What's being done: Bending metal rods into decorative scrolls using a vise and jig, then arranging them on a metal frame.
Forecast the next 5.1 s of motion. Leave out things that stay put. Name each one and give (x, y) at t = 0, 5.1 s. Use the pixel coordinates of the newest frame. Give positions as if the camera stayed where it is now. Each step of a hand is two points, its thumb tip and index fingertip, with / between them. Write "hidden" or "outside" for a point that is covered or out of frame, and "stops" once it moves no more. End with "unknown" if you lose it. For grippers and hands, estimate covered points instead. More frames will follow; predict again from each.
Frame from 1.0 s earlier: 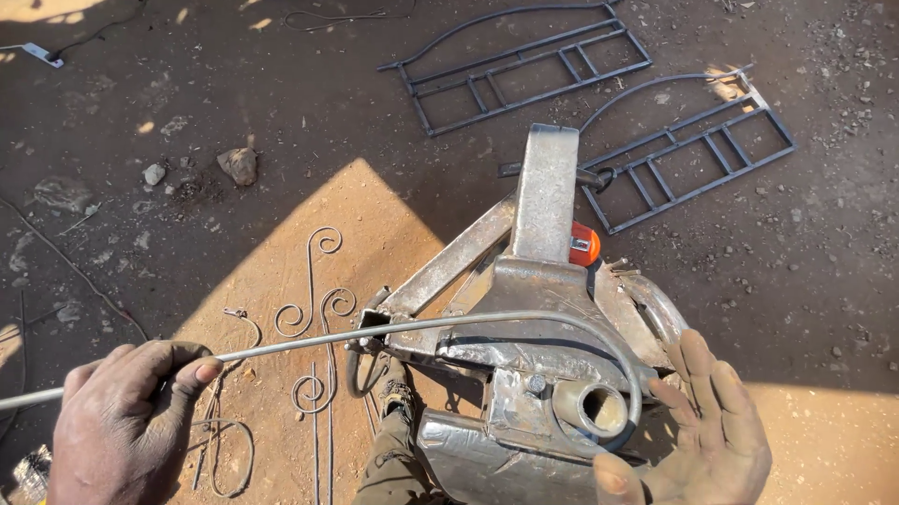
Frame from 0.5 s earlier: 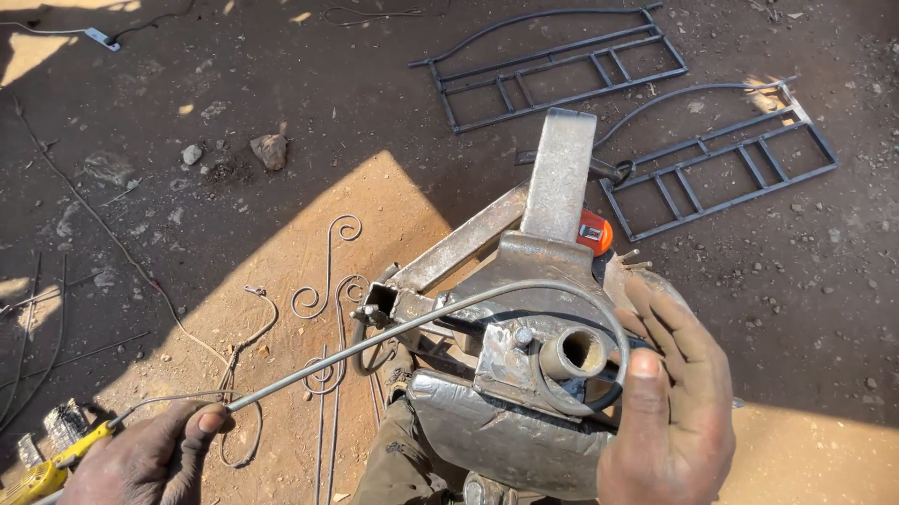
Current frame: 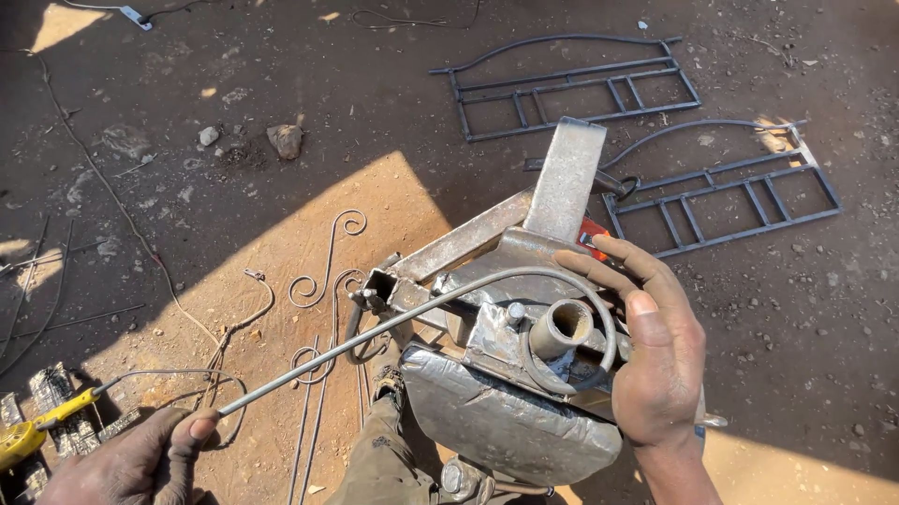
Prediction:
gray metal rod with scrolled ends: (351, 344) outside
right hand: (639, 295)/(600, 244) (486, 285)/(534, 291)

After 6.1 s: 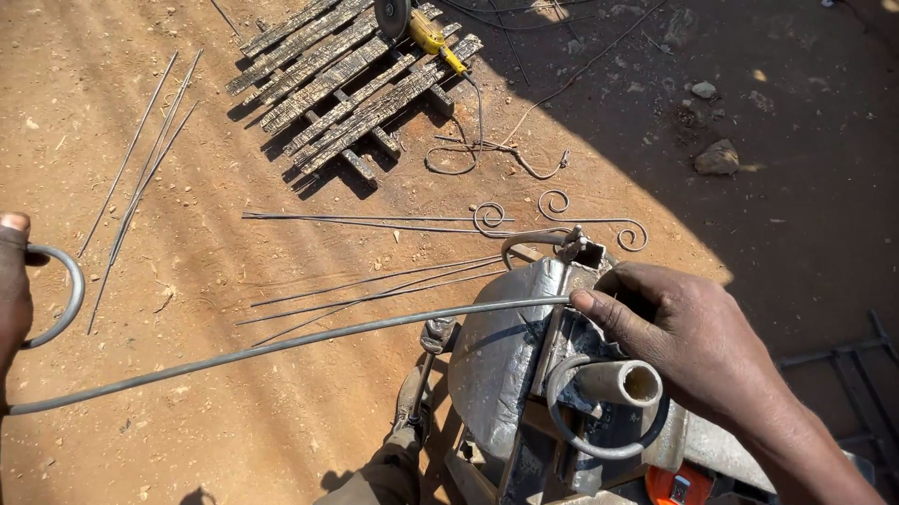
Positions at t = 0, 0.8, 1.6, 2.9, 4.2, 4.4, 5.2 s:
gray metal rod with scrolled ends: (316, 338) (289, 406) (292, 380) (325, 338) (309, 467) (323, 497) outside
left hand: (9, 215)/(34, 256) outside/(23, 356) outside/(34, 326) (59, 261)/(88, 282) (4, 487)/(66, 476) outside outside
right hand: (582, 290)/(620, 333) (542, 293)/(619, 329) (535, 272)/(583, 304) (536, 300)/(580, 309) (549, 302)/(576, 317) (546, 303)/(585, 319) (529, 325)/(541, 342)

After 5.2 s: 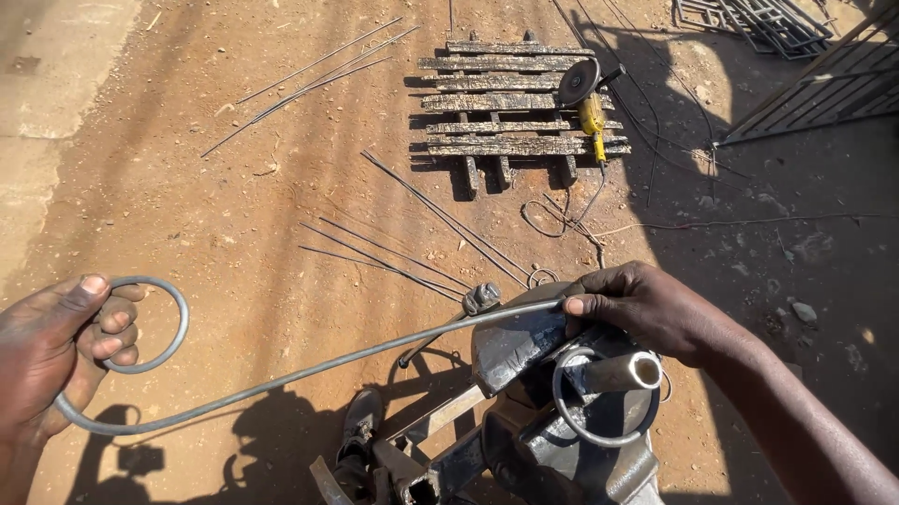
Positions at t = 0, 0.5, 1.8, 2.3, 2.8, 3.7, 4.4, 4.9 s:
gray metal rod with scrolled ends: (344, 359) (355, 398) (420, 379) (364, 408) (366, 435) (406, 412) (441, 345) (464, 301)
left hand: (101, 277)/(140, 294) (65, 355)/(112, 364) unknown
right hand: (565, 305)/(564, 326) (561, 307)/(563, 329) (574, 300)/(614, 316) (563, 319)/(553, 313) (550, 319)/(548, 329) (547, 317)/(540, 320) (656, 301)/(635, 289) (797, 475)/(756, 414)

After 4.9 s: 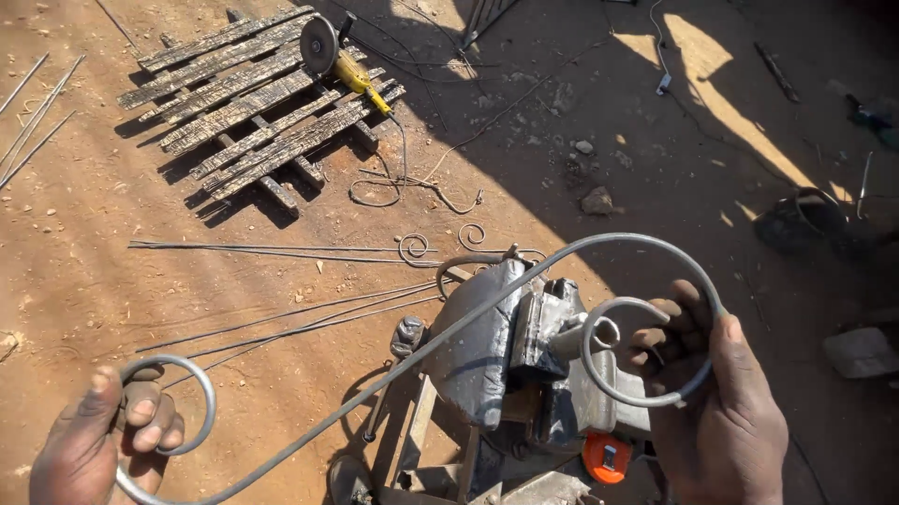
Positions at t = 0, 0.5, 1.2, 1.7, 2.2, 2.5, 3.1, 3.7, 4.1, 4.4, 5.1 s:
gray metal rod with scrolled ends: (407, 363) outside outside (420, 485) (402, 434) (365, 386) (357, 377) (328, 349) (306, 370) (320, 395) (356, 446)
left hand: (98, 378)/(153, 375) (89, 498)/(154, 491) outside outside (139, 423)/(183, 430) (143, 371)/(187, 382) (163, 352)/(206, 364) (122, 290)/(159, 309) (101, 286)/(137, 307) (90, 320)/(133, 335) outside/(59, 483)
right hand: (730, 322)/(676, 293) outside outside/(712, 477) (741, 459)/(699, 393) unknown

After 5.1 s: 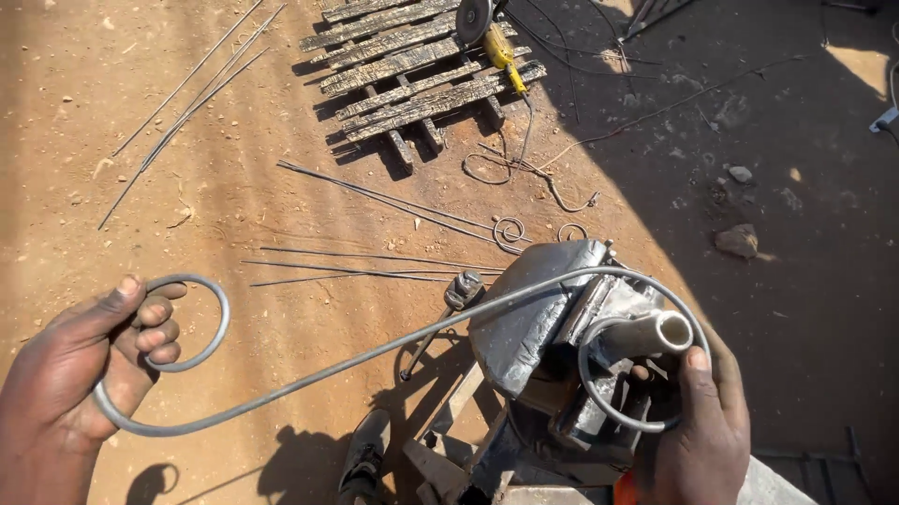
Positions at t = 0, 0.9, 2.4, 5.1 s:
gray metal rod with scrolled ends: (386, 346) (400, 360) (422, 457) outside
left hand: (136, 280)/(177, 291) (114, 333)/(158, 331) outside (598, 423)/(616, 448)
right hand: (696, 349)/(688, 315) (572, 279)/(571, 278) (571, 278)/(574, 275) outside

